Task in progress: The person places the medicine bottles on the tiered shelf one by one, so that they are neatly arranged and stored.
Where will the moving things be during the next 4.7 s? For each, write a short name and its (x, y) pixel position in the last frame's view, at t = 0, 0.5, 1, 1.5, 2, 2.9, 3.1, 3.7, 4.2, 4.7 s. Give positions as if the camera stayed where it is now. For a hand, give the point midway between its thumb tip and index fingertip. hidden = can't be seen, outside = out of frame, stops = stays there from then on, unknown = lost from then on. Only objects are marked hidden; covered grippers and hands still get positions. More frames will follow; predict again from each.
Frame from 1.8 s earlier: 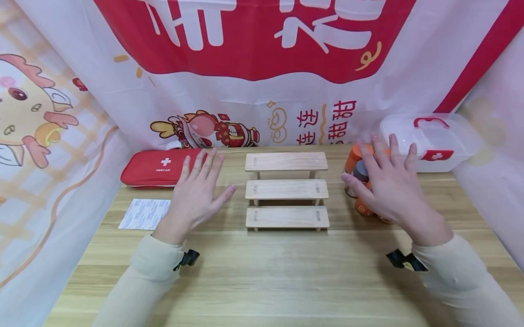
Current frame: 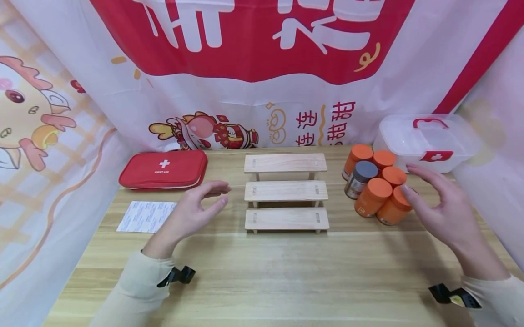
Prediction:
orange medicine bottle: (396, 205) (396, 205) (396, 205) (397, 205) (396, 205) (401, 204) (404, 202) (419, 194) (419, 186) (398, 177)
left hand: (225, 192) (230, 206) (239, 214) (244, 217) stops
right hand: (398, 177) (406, 192) (401, 198) (399, 199) (399, 200) (407, 200) (410, 198) (423, 189) (424, 180) (407, 169)

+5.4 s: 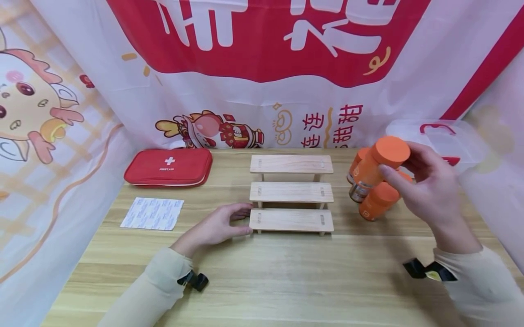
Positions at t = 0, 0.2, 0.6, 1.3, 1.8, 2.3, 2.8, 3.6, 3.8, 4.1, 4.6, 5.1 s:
orange medicine bottle: (382, 163) (369, 158) (352, 153) (323, 147) (300, 146) (280, 147) (268, 146) (262, 146) stops
right hand: (382, 156) (370, 151) (353, 145) (323, 139) (300, 139) (279, 140) (267, 139) (259, 136) (259, 136) (259, 136) (260, 138) (273, 140)

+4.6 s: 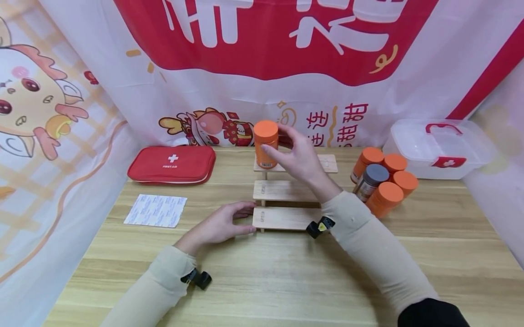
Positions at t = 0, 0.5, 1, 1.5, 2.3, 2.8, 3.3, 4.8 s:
right hand: (264, 136) (278, 138) (299, 142) (327, 145) (361, 159) (378, 177) (392, 187) (380, 198)

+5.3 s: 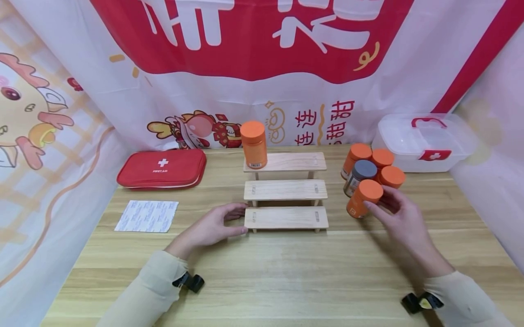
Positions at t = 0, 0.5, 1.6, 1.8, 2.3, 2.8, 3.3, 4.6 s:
orange medicine bottle: (364, 199) (364, 199) (366, 199) (367, 197) (368, 186) (362, 172) (349, 155) (317, 143)
right hand: (365, 193) (365, 192) (368, 193) (370, 191) (370, 180) (364, 165) (352, 146) (318, 134)

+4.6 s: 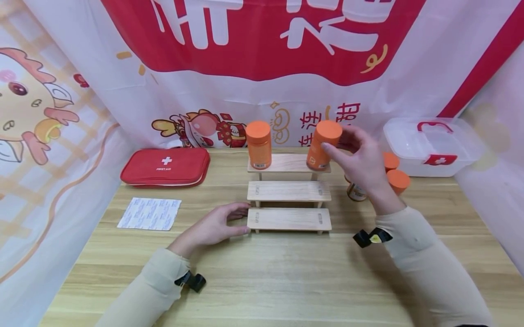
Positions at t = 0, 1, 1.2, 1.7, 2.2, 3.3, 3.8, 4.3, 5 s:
right hand: (324, 136) (320, 136) (324, 137) (337, 143) (353, 149) (395, 170) (399, 177) (395, 181) (391, 182)

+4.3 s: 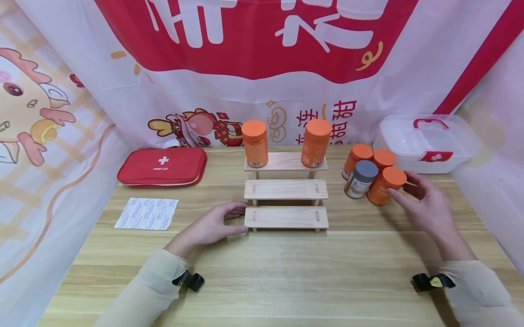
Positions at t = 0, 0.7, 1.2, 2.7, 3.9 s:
orange medicine bottle: (386, 186) (384, 186) (383, 186) (395, 183) (360, 177)
right hand: (391, 178) (388, 179) (387, 179) (403, 175) (372, 167)

